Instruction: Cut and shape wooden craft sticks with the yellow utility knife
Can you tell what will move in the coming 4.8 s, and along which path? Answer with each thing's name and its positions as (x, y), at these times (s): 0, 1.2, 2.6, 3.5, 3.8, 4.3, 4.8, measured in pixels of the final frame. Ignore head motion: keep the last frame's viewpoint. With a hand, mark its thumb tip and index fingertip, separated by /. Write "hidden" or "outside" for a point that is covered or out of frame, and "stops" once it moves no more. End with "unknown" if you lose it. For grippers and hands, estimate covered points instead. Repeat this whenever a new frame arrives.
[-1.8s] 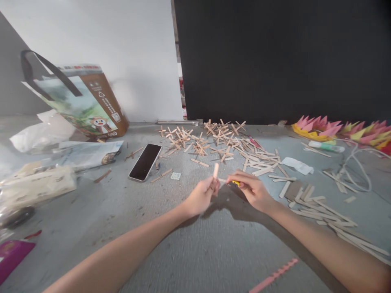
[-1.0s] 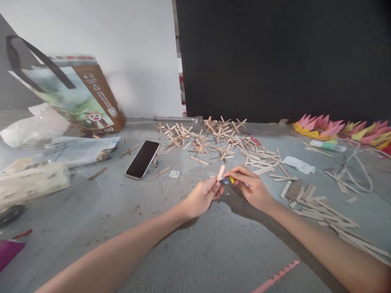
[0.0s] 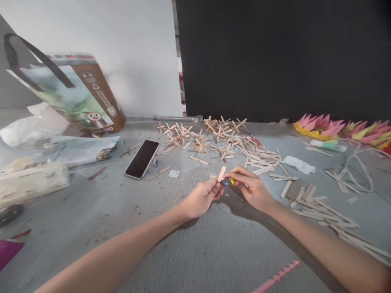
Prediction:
left hand: (224, 182)/(219, 196) (221, 184)/(215, 197) (219, 191)/(218, 199) (220, 190)/(216, 200) (219, 193)/(218, 199) (219, 192)/(217, 199) (219, 188)/(217, 199)

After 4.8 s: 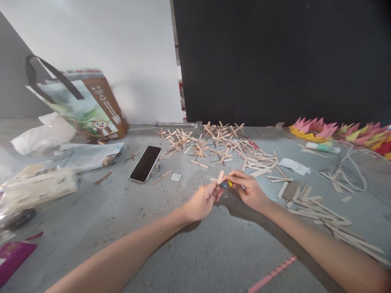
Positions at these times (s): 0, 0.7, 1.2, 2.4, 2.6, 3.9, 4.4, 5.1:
yellow utility knife: (230, 184) (236, 175) (230, 183) (230, 184) (231, 183) (231, 180) (236, 184) (242, 182)
right hand: (233, 184)/(220, 180) (236, 176)/(226, 173) (232, 182)/(221, 179) (233, 183)/(220, 178) (234, 182)/(220, 178) (234, 179)/(223, 176) (229, 188)/(225, 181) (230, 182)/(232, 187)

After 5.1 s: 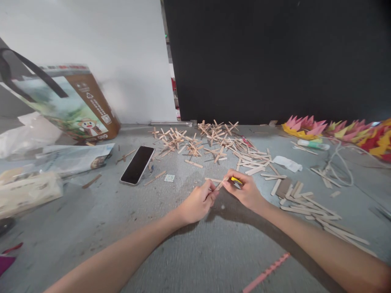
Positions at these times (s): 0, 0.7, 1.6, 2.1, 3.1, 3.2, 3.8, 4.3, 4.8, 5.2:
yellow utility knife: (236, 181) (236, 182) (225, 187) stops
wooden craft stick cross: (219, 184) (217, 183) (204, 176) (214, 179) (215, 179) stops
left hand: (217, 192)/(213, 197) (219, 187)/(212, 194) (207, 177)/(214, 182) (215, 183)/(216, 193) (216, 183)/(218, 192) (216, 183)/(219, 190) (217, 185)/(218, 192) stops
right hand: (224, 182)/(226, 187) (224, 181)/(226, 188) (224, 191)/(214, 183) (227, 182)/(214, 178) (229, 182)/(214, 179) (229, 182)/(214, 179) (228, 182)/(214, 180) (228, 183)/(214, 181) stops

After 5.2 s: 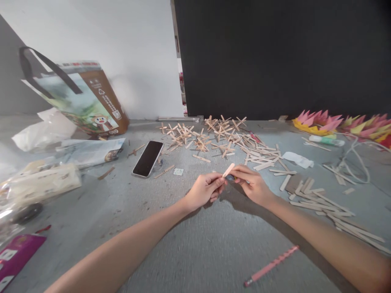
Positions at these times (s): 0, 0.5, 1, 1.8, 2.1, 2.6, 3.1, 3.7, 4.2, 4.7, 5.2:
left hand: (226, 179)/(226, 187) (226, 179)/(226, 187) (225, 177)/(226, 185) (225, 177)/(223, 186) (226, 178)/(224, 186) (226, 177)/(224, 186) (227, 179)/(224, 188) (227, 182)/(224, 193) (226, 183)/(223, 194) (226, 182)/(220, 193) (225, 181)/(220, 191)

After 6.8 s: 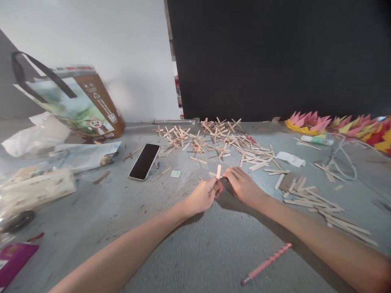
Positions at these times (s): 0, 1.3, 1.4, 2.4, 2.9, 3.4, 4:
yellow utility knife: (224, 180) (226, 180) (225, 179) (225, 178) (225, 179) (226, 178) (233, 180)
left hand: (217, 188)/(216, 195) (219, 185)/(217, 192) (219, 184)/(216, 192) (220, 183)/(216, 192) (218, 188)/(216, 194) (218, 184)/(216, 192) (220, 181)/(218, 192)

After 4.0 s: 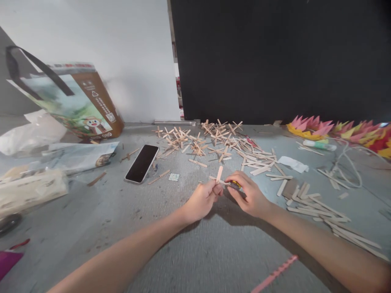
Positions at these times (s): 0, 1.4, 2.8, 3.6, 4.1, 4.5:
left hand: (220, 186)/(218, 198) (224, 187)/(222, 198) (221, 183)/(221, 175) (218, 184)/(219, 173) (215, 182)/(216, 179) (214, 181)/(212, 184)
right hand: (229, 188)/(226, 185) (225, 186)/(223, 186) (234, 186)/(228, 181) (233, 188)/(221, 180) (231, 186)/(223, 177) (229, 187)/(222, 182)

